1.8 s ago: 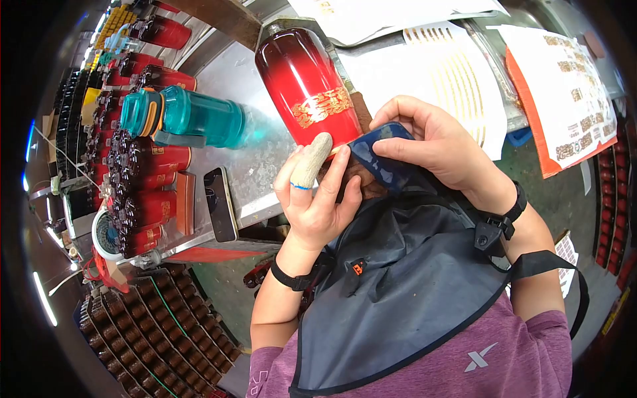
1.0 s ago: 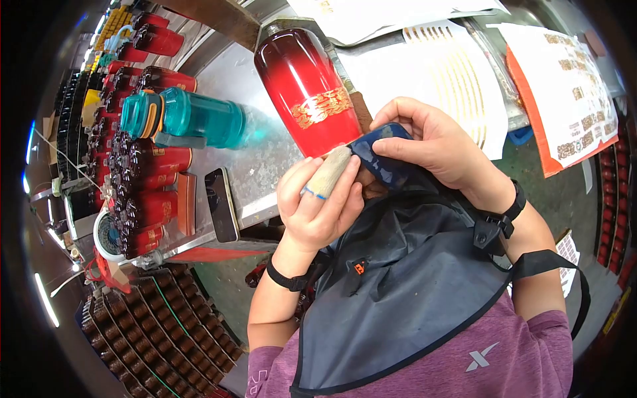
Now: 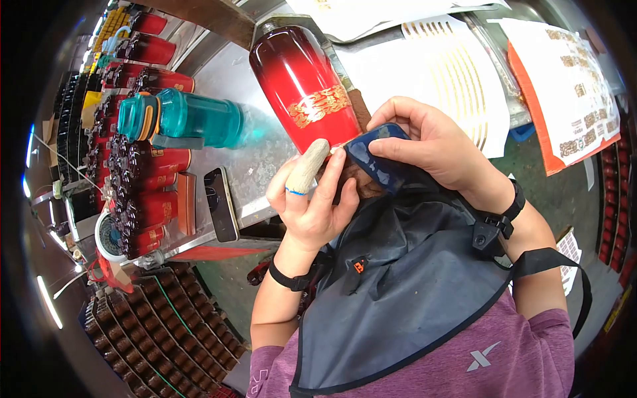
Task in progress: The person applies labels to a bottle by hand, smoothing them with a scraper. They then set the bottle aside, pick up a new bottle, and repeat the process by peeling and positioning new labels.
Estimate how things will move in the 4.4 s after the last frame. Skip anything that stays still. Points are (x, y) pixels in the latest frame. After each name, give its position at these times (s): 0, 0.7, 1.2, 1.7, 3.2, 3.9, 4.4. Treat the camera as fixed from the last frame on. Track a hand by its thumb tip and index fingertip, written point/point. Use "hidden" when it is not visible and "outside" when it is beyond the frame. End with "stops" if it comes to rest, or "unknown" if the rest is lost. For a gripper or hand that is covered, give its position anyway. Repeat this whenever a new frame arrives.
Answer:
red and black bottle with gold labels: (304, 90) (303, 89) (304, 90) (304, 89) (286, 103) stops
dark blue scraper: (379, 156) (379, 155) (383, 153) (390, 154) (351, 70) (350, 84) (352, 84)
left hand: (347, 178)/(340, 153) (343, 175)/(340, 149) (338, 183)/(336, 160) (347, 177)/(360, 160) (323, 211)/(314, 194) stops
right hand: (374, 148)/(370, 132) (374, 145)/(369, 130) (380, 143)/(377, 126) (385, 143)/(382, 127) (279, 58)/(303, 74) (267, 77)/(302, 65) (266, 73)/(306, 71)

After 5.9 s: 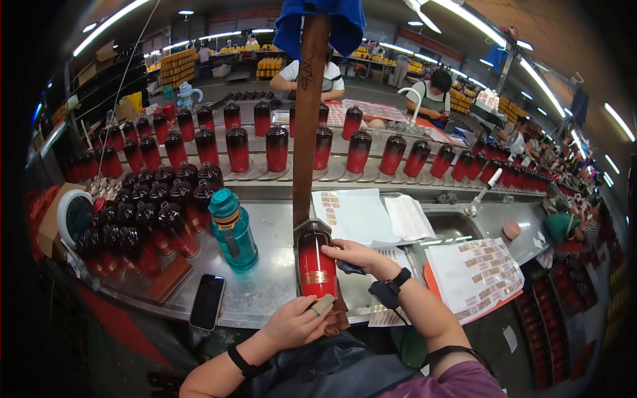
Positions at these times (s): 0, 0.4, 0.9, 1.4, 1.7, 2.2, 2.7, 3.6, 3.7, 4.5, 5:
dark blue scraper: (349, 267) (349, 271) (344, 270) (343, 274) (353, 268) (359, 269) (357, 270) (353, 272) (352, 271) (347, 280) (411, 238)
left hand: (324, 324)/(329, 306) (332, 321)/(336, 308) (323, 322)/(330, 306) (320, 321)/(329, 307) (315, 322)/(325, 307) (310, 321)/(321, 309) (311, 318)/(324, 306) (301, 316)/(314, 304) (302, 315)/(314, 303) (314, 312)/(327, 302) (328, 310)/(342, 298)
right hand: (318, 250)/(321, 249) (321, 251)/(321, 249) (315, 255)/(324, 249) (315, 252)/(321, 248) (328, 249)/(328, 259) (326, 255)/(329, 259) (317, 258)/(335, 262) (327, 257)/(324, 263) (326, 257)/(324, 262) (316, 266)/(324, 258) (394, 224)/(392, 231)

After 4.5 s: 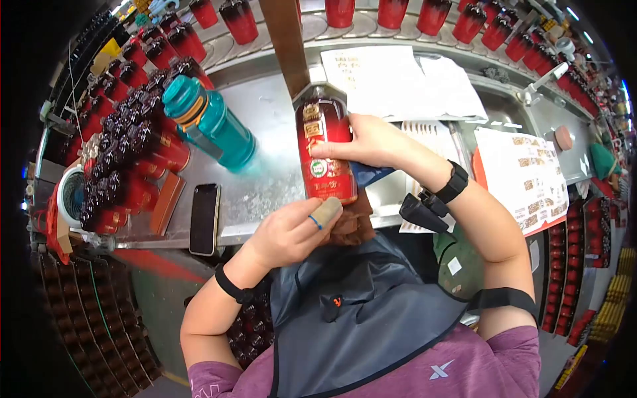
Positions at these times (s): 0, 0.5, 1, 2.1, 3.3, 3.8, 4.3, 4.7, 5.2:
red and black bottle with gold labels: (325, 147) (326, 140) (325, 149) (330, 149) (296, 146) (326, 151) stops
dark blue scraper: (369, 173) (460, 115) (470, 130) (560, 106) (513, 241) (537, 182) (490, 127) (500, 118) (399, 124)
white cover paper sheet: (451, 89) (451, 89) (447, 84) (531, 72) hidden hidden hidden hidden hidden
square gold character label: hidden hidden hidden hidden hidden hidden hidden (494, 95) (365, 110)
left hand: (322, 223)/(338, 212) (343, 217)/(361, 202) (322, 221)/(334, 203) (320, 218)/(323, 192) (278, 196)/(271, 177) (305, 218)/(299, 185) (293, 213)/(296, 186) (332, 205)/(291, 132) (326, 208)/(292, 133)
right hand: (320, 156)/(335, 139) (436, 92)/(434, 102) (458, 110)/(460, 109) (565, 80)/(568, 82) (523, 231)/(520, 232) (534, 149)/(526, 153) (477, 111)/(481, 118) (496, 90)/(498, 93) (370, 99)/(371, 96)

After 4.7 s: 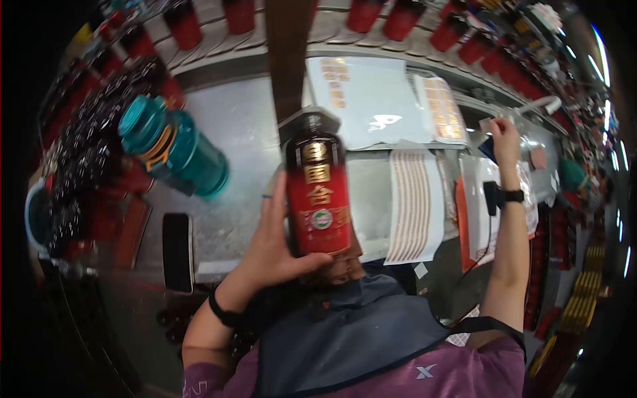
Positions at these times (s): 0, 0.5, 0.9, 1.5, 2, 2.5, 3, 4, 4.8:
dark blue scraper: (488, 149) (413, 185) (390, 203) (369, 198) (378, 207) (367, 210) (371, 205) (378, 196) (352, 219)
square gold character label: (486, 125) (374, 161) (345, 184) (327, 180) (331, 179) (325, 170) stops
left hand: (327, 256)/(280, 172) (320, 256)/(285, 180) (326, 252)/(281, 172) (315, 204)/(277, 153) (320, 171)/(286, 138) (324, 170)/(293, 137) (314, 163)/(296, 137) (311, 167)/(293, 138) (285, 165)/(292, 144)
right hand: (490, 122)/(490, 123) (383, 149)/(384, 145) (352, 171)/(353, 165) (329, 170)/(334, 154) (342, 169)/(345, 137) (335, 169)/(338, 141) unknown

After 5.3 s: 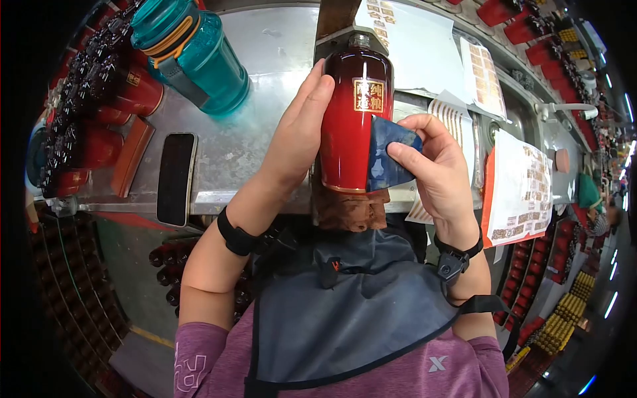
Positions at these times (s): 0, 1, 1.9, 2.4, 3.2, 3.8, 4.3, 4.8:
red and black bottle with gold labels: (355, 118) (356, 119) (357, 121) (356, 119) (356, 156) (190, 345) (259, 389) (284, 358)
dark blue scraper: (392, 153) (391, 153) (398, 78) (415, 23) (419, 88) (489, 77) (197, 323) (186, 191)
square gold character label: (369, 97) (370, 96) (370, 103) (373, 100) (375, 136) (184, 356) hidden hidden
left hand: (325, 77)/(335, 64) (333, 81)/(333, 64) (330, 69)/(329, 59) (318, 57)/(334, 53) (371, 59)/(383, 80) (155, 377)/(148, 358) (248, 396)/outside (280, 366)/(284, 367)
right hand: (392, 148)/(399, 124) (391, 147)/(400, 125) (410, 97)/(403, 75) (390, 66)/(385, 50) (419, 82)/(414, 59) (498, 72)/(483, 47) (172, 343)/(164, 299) (172, 213)/(168, 167)

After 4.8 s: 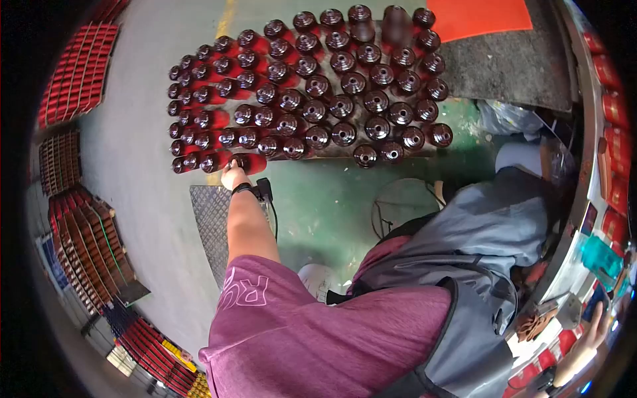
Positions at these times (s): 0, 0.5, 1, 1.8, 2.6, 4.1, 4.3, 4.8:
dark blue scraper: (597, 303) (583, 344) (550, 386) (574, 365) (532, 359) (542, 349) (557, 326) (560, 327)
plain red and black bottle: hidden hidden hidden (578, 358) (555, 329) stops
left hand: (234, 159)/(231, 162) (246, 174)/(243, 160) (318, 54)/(313, 47) (604, 325)/(614, 301) (565, 336)/(571, 314) (569, 328)/(564, 313) stops
right hand: (600, 311)/(603, 303) (586, 346)/(593, 338) (565, 386)/(560, 381) (578, 367)/(578, 369) (555, 344)/(558, 335) (555, 340)/(552, 338) (568, 319)/(567, 317) (569, 317)/(574, 308)

